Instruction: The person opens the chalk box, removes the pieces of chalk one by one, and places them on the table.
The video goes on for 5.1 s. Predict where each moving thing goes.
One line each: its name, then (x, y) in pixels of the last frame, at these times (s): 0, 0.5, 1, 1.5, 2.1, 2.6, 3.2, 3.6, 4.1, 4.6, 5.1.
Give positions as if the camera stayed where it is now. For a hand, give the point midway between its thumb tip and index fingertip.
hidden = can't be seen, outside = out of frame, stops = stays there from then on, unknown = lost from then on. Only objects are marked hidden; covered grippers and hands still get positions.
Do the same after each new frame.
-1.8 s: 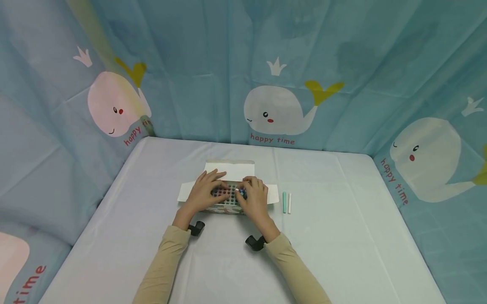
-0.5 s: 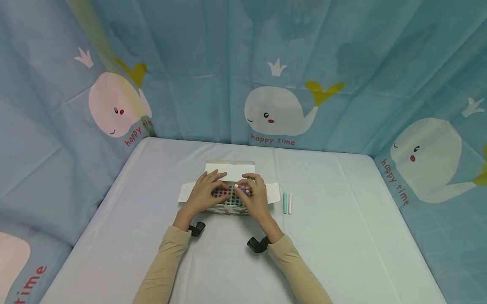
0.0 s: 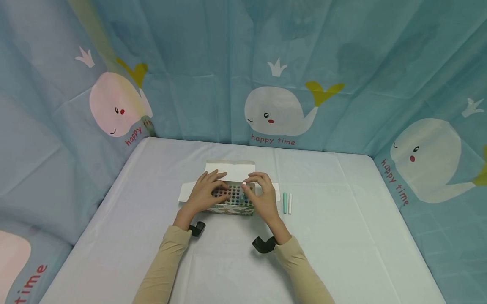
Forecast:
white chalk stick: (243, 186) (257, 186) (268, 185) (279, 185) (295, 187) (299, 194) (297, 203) stops
right hand: (238, 185) (255, 181) (268, 178) (280, 178) (296, 179) (299, 186) (296, 195) stops

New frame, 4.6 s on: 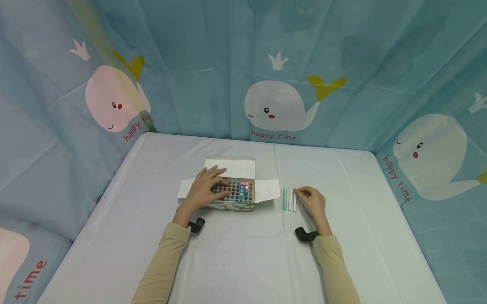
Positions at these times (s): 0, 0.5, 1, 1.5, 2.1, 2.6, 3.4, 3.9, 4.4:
right hand: (292, 192) (292, 192) (293, 192) (293, 192) (296, 188) (283, 180) (244, 192) (237, 197) (236, 198)

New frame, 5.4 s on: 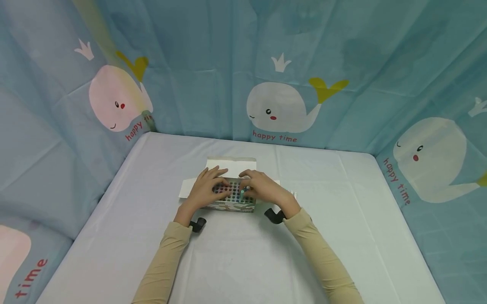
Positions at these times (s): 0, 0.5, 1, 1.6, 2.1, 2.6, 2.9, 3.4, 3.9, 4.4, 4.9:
green chalk stick: (243, 192) (245, 189) (251, 182) (276, 181) (292, 183) (300, 192) (303, 197) (302, 203) stops
right hand: (237, 195) (239, 189) (251, 176) (276, 172) (291, 174) (298, 182) (300, 187) (300, 194) stops

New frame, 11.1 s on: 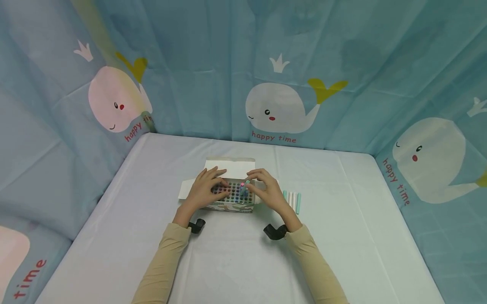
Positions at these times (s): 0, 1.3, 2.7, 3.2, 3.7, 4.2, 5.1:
green chalk stick: (246, 187) (279, 186) (306, 202) (305, 204) stops
right hand: (241, 185) (278, 180) (303, 193) stops

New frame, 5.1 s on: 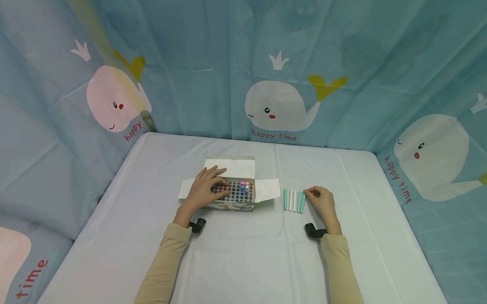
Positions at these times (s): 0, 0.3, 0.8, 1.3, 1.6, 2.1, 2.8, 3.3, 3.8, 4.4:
right hand: (302, 193) (302, 193) (303, 192) (298, 185) (288, 182) (261, 183) (239, 185) (237, 186) (238, 186) (238, 181)

